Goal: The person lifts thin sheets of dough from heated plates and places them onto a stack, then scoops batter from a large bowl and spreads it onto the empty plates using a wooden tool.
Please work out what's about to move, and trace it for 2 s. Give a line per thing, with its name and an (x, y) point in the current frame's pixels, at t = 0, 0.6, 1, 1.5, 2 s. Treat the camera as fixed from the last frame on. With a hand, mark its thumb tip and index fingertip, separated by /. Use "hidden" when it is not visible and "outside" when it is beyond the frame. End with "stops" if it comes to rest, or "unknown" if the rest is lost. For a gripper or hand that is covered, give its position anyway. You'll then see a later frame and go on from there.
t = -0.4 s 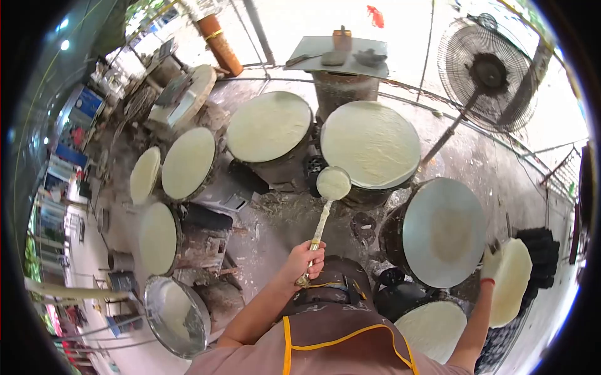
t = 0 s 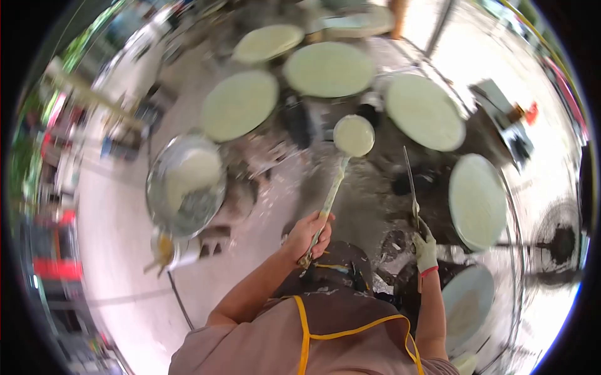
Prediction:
long-handled batter ladle: (340, 173) (184, 201) (180, 191) (158, 169) (96, 154)
long spatula with wooden handle: (414, 202) (203, 164) (198, 168) (173, 167) (121, 145)
left hand: (323, 219)/(332, 221) (191, 218)/(190, 220) (186, 205)/(183, 205) (163, 191)/(163, 192) (107, 179)/(107, 180)
right hand: (414, 235)/(418, 221) (206, 166)/(212, 167) (205, 173)/(212, 172) (178, 170)/(180, 170) (125, 150)/(127, 153)

